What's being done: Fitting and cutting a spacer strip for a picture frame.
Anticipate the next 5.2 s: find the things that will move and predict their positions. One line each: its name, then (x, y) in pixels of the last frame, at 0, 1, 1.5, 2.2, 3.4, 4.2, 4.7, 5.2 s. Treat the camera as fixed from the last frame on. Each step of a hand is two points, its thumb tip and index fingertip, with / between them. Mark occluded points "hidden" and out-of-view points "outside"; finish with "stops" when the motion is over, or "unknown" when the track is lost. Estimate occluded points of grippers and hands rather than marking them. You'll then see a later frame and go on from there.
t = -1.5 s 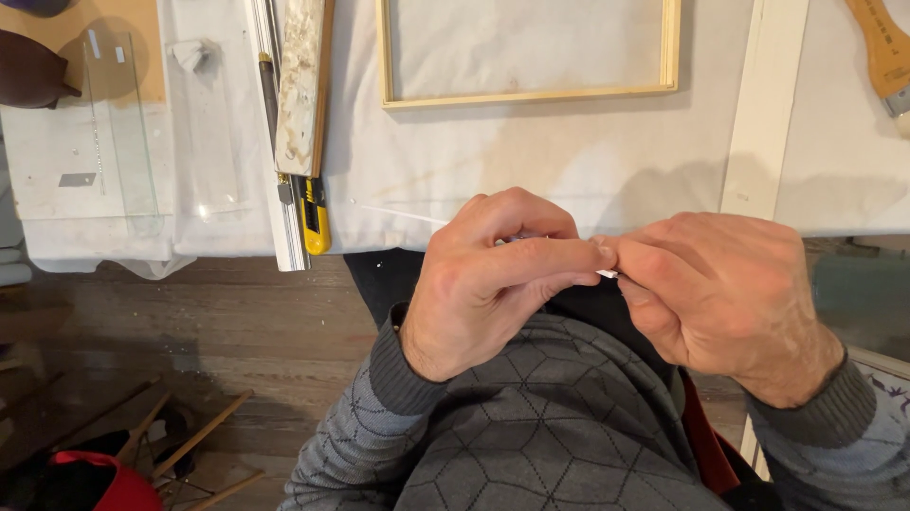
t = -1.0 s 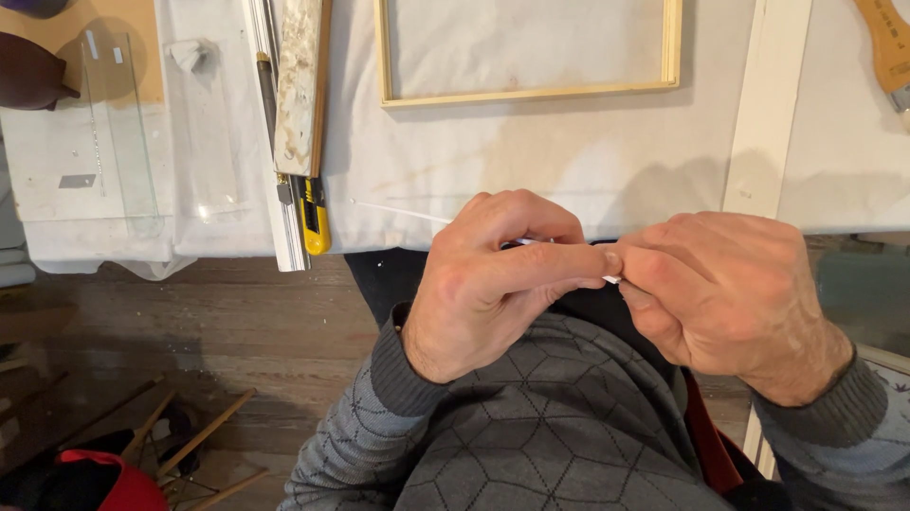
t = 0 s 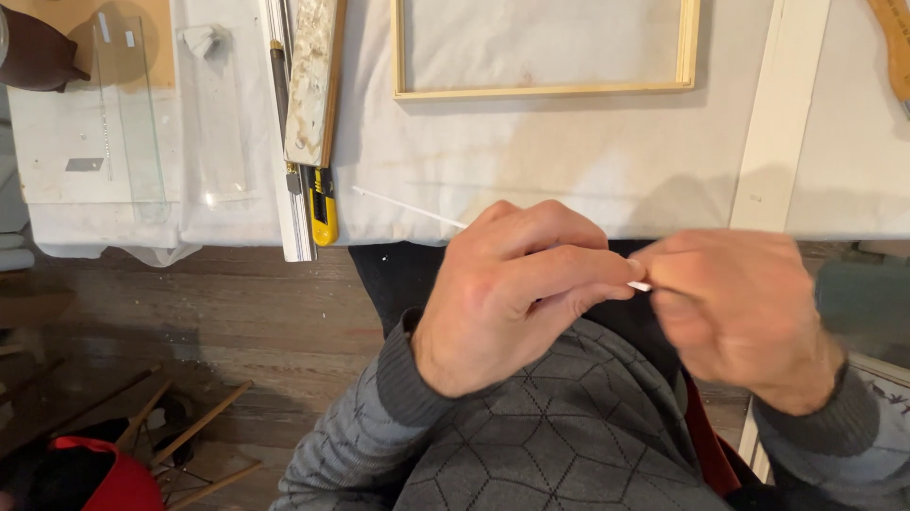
thin white spacer strip: (462, 226) (568, 200) (570, 198) (568, 199) (502, 259) (529, 259) (544, 207) (490, 190)
black and yellow utility knife with wide blade: hidden (650, 251) (642, 249) (640, 249) (645, 273) (734, 273) (620, 286) (749, 219)
left hand: (618, 294)/(620, 277) (558, 218)/(567, 208) (555, 212)/(566, 210) (551, 213)/(564, 215) (571, 251)/(570, 257) (635, 254)/(636, 233) (524, 139)/(532, 133) (306, 154)/(314, 147)
right hand: (661, 285)/(656, 280) (637, 263)/(629, 184) (649, 269)/(621, 182) (649, 273)/(623, 185) (630, 273)/(641, 213) (693, 256)/(731, 227) (574, 299)/(573, 284) (671, 226)/(674, 210)

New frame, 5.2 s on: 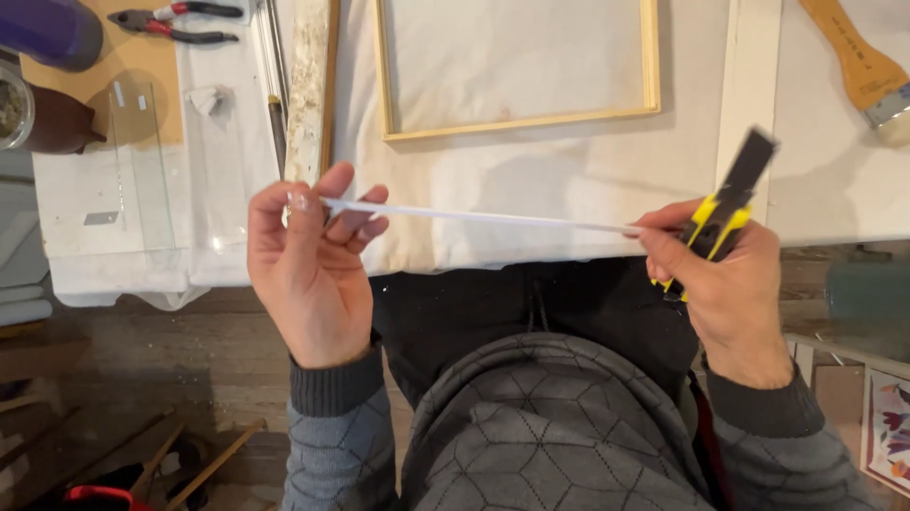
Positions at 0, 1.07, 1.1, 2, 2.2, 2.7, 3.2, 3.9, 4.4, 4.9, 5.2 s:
thin white spacer strip: (469, 216) (424, 284) (422, 282) (446, 230) (444, 229) (449, 228) (445, 229) (444, 238) (441, 234) (448, 236) (453, 240)
black and yellow utility knife with wide blade: (715, 227) (684, 249) (685, 251) hidden hidden hidden hidden hidden hidden hidden hidden
left hand: (298, 195)/(305, 189) (589, 279)/(601, 239) (590, 280)/(602, 243) (591, 320)/(592, 304) (592, 320)/(597, 298) (594, 318)/(595, 301) (591, 319)/(591, 302) (589, 319)/(591, 299) (590, 313)/(598, 288) (595, 312)/(605, 289) (599, 315)/(609, 292)
right hand: (644, 238)/(647, 223) (678, 243)/(682, 213) (683, 245)/(686, 214) (630, 306)/(632, 280) (631, 307)/(632, 281) (630, 308)/(636, 280) (629, 307)/(629, 277) (614, 304)/(626, 280) (616, 304)/(629, 278) stops

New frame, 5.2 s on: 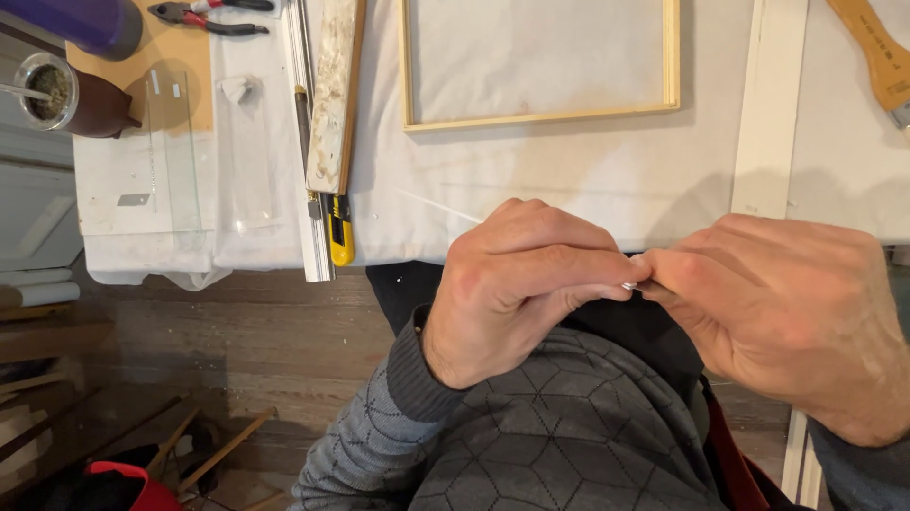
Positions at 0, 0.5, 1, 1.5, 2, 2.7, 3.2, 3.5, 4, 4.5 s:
thin white spacer strip: (479, 221) (509, 260) (558, 197) (601, 210) (603, 208) (612, 223) (530, 263) (544, 258) (566, 258) (553, 252)
black and yellow utility knife with wide blade: hidden (699, 344) (673, 321) (686, 250) (688, 249) (684, 262) (694, 263) (700, 271) (706, 284) (850, 211)
left hand: (622, 299)/(634, 275) (598, 247)/(608, 228) (556, 212)/(568, 199) (592, 222)/(605, 225) (592, 223)/(603, 227) (595, 233)/(604, 240) (602, 237)/(610, 235) (611, 245)/(621, 241) (629, 257)/(650, 236) (636, 238)/(636, 226)
right hand: (639, 292)/(659, 265) (771, 233)/(715, 263) (639, 359)/(630, 332) (671, 277)/(680, 205) (671, 281)/(678, 204) (676, 298)/(682, 221) (679, 289)/(696, 214) (689, 294)/(703, 219) (689, 297)/(720, 230) (781, 223)/(849, 185)

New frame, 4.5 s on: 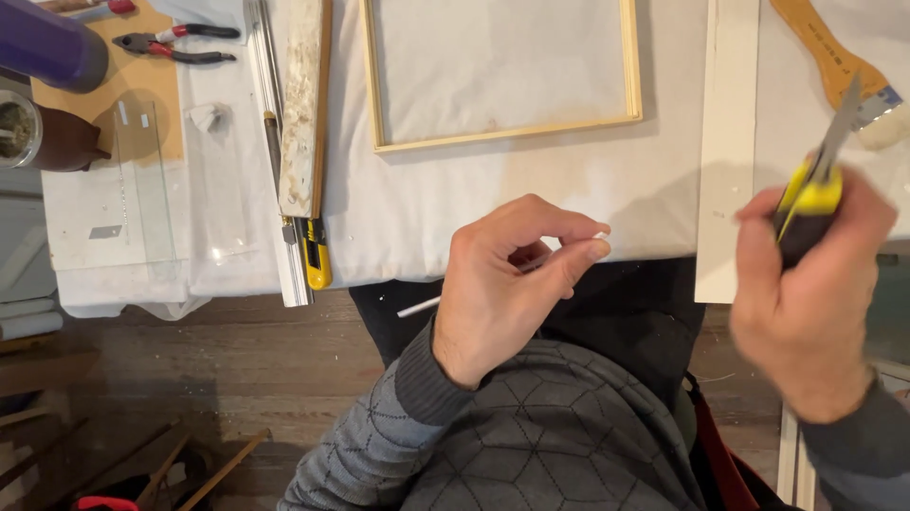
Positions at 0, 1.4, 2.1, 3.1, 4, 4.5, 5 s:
thin white spacer strip: (519, 268) (467, 243) (479, 209) (495, 137) (507, 140) stops
black and yellow utility knife with wide blade: (809, 206) (795, 157) stops
light wooden picture frame with glass: (502, 45) (502, 45) (502, 45) (502, 45) (502, 45) (502, 45) (501, 70)
left hand: (598, 250)/(597, 238) (308, 178)/(308, 177) (347, 180)/(349, 177) (390, 150)/(383, 133) (394, 153)/(390, 141) (446, 20)/(436, 5) outside
right hand: (739, 226)/(800, 186) (694, 290)/(706, 257) (582, 229)/(578, 193) (578, 99)/(577, 95) (608, 126)/(616, 107) (547, 182)/(535, 184) (536, 155)/(520, 157)

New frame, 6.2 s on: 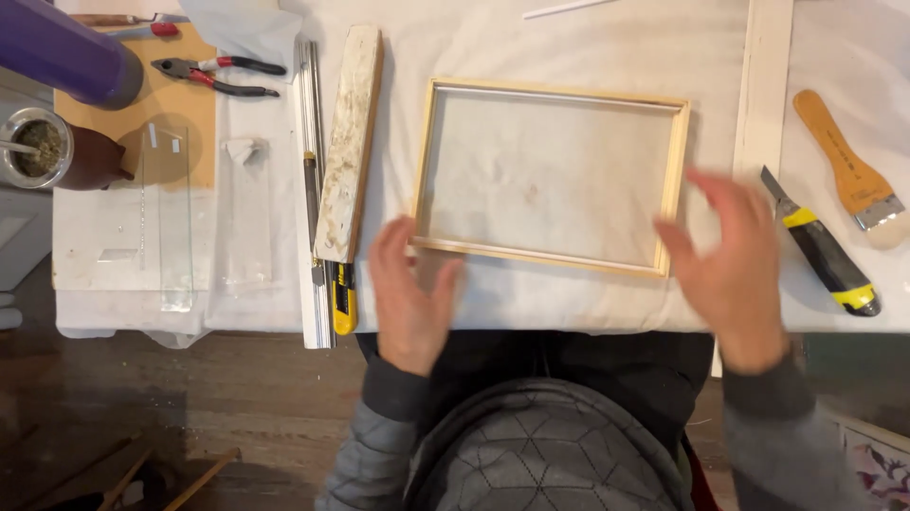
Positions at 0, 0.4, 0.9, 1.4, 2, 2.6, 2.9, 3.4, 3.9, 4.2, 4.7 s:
thin white spacer strip: (537, 255) (537, 255) (542, 234) (537, 221) (652, 305) (604, 329) (615, 290) (643, 285) (604, 294) (672, 286) (647, 302)
black and yellow utility knife with wide blade: (823, 248) (823, 248) (823, 248) (823, 248) (823, 248) (823, 248) (803, 234) (781, 240) (784, 334) (785, 287) (825, 372)
light wooden picture frame with glass: (550, 176) (542, 165) (552, 149) stops
left hand: (460, 262)/(418, 219) (434, 250)/(402, 216) (430, 236)/(422, 224) (428, 234)/(418, 233) (492, 330)/(489, 327) (461, 337)/(460, 332) (499, 299)/(496, 291) (540, 288)/(537, 280) (679, 289)/(710, 270) (673, 284)/(709, 271) (703, 318)/(727, 297)
right hand: (657, 225)/(690, 177) (649, 257)/(676, 219) (663, 241)/(666, 230) (669, 244)/(686, 226) (674, 288)/(645, 287) (805, 306)/(747, 301) (810, 262)/(825, 251) (786, 274)/(820, 232) (810, 349)/(796, 341) (808, 312)/(809, 269) (826, 397)/(832, 358)

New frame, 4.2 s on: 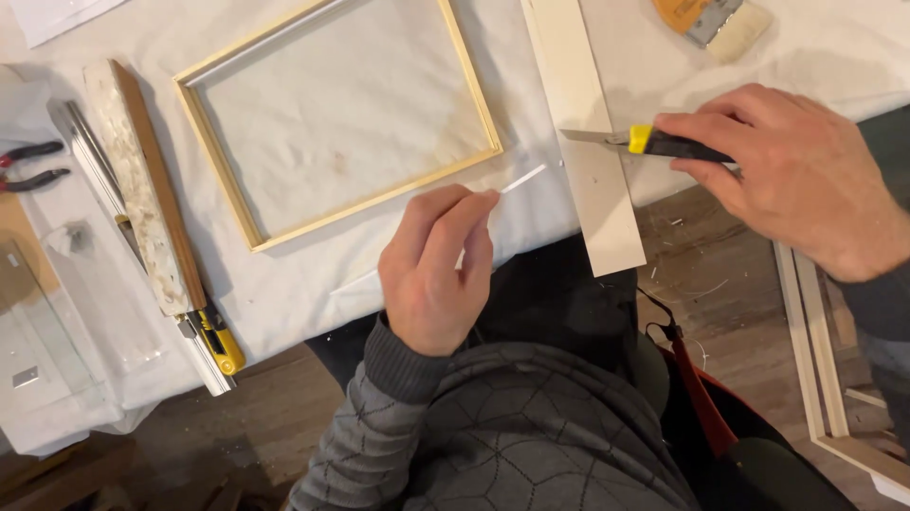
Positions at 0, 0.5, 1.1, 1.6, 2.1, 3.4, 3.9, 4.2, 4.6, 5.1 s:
thin white spacer strip: (448, 227) (473, 240) (475, 255) (480, 254) (478, 270) (485, 261) (489, 258) (492, 257) (492, 262) (451, 280)
black and yellow utility knife with wide blade: (680, 146) (764, 219) (669, 235) (700, 273) (661, 261) (634, 247) (632, 245) (628, 245) (638, 254) (694, 242)
left hand: (477, 215)/(485, 193) (550, 231)/(561, 201) (533, 225)/(550, 189) (535, 230)/(560, 193) (547, 231)/(578, 185) (549, 226)/(578, 181) (546, 232)/(581, 181) (576, 194)/(564, 196) (578, 191)/(562, 202) (567, 218)/(560, 213)
right hand: (682, 174)/(671, 123) (746, 255)/(750, 208) (671, 259)/(672, 204) (701, 292)/(677, 246) (656, 281)/(655, 220) (654, 278)/(629, 213) (651, 276)/(631, 212) (652, 273)/(632, 218) (663, 283)/(643, 228) (704, 265)/(702, 217)

